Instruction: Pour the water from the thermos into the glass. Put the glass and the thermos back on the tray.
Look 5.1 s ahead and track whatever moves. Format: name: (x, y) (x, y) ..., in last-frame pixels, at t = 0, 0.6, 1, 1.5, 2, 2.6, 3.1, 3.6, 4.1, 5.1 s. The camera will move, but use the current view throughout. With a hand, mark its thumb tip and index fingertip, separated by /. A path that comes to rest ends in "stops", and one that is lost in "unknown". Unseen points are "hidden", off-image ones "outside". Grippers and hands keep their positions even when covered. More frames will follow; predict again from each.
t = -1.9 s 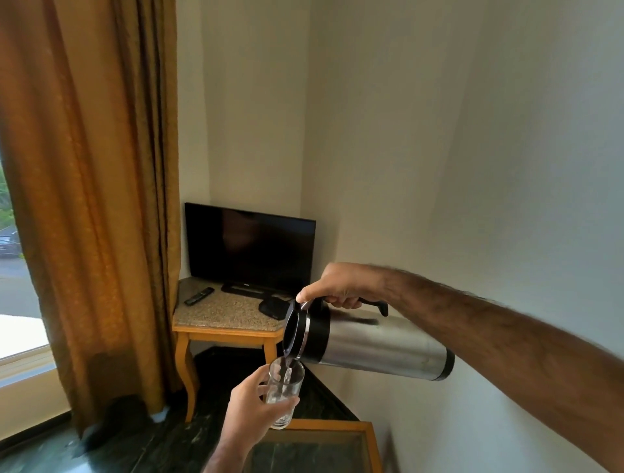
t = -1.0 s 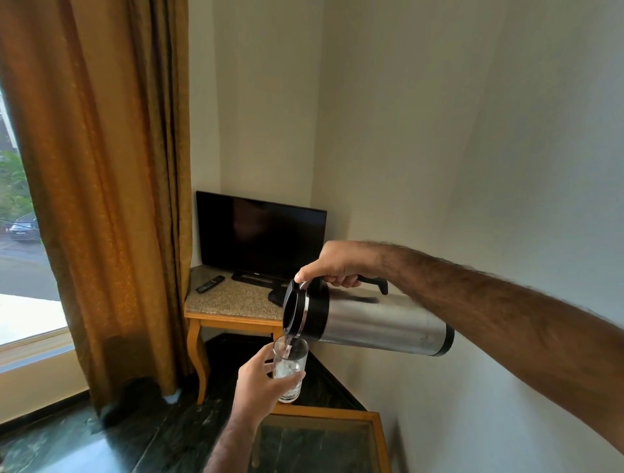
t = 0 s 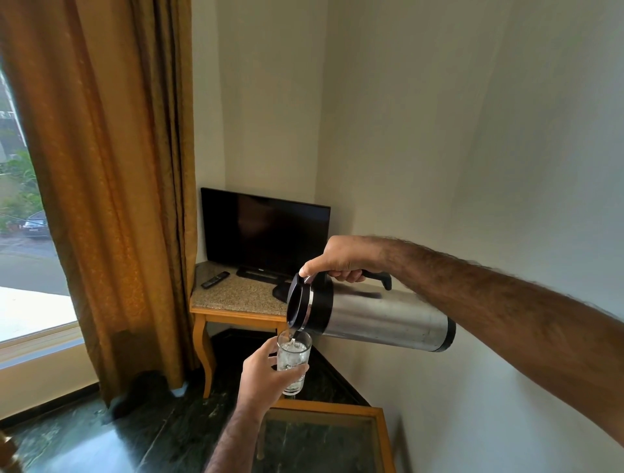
clear drinking glass: (293, 362) (293, 365) (291, 365) (287, 364) (281, 361) (286, 388) (287, 462) outside outside outside
steel thermos with black lid: (371, 315) (369, 316) (368, 317) (363, 324) (352, 346) (357, 381) (361, 438) (364, 471) outside outside
left hand: (308, 370)/(293, 341) (307, 373)/(292, 343) (305, 373)/(289, 343) (303, 373)/(284, 342) (298, 375)/(279, 343) (300, 409)/(284, 380) outside/(292, 449) outside outside outside
right hand: (300, 271)/(325, 282) (300, 273)/(322, 284) (299, 273)/(325, 284) (302, 273)/(326, 288) (326, 274)/(351, 305) (380, 357)/(378, 379) (385, 444)/(372, 443) outside outside outside

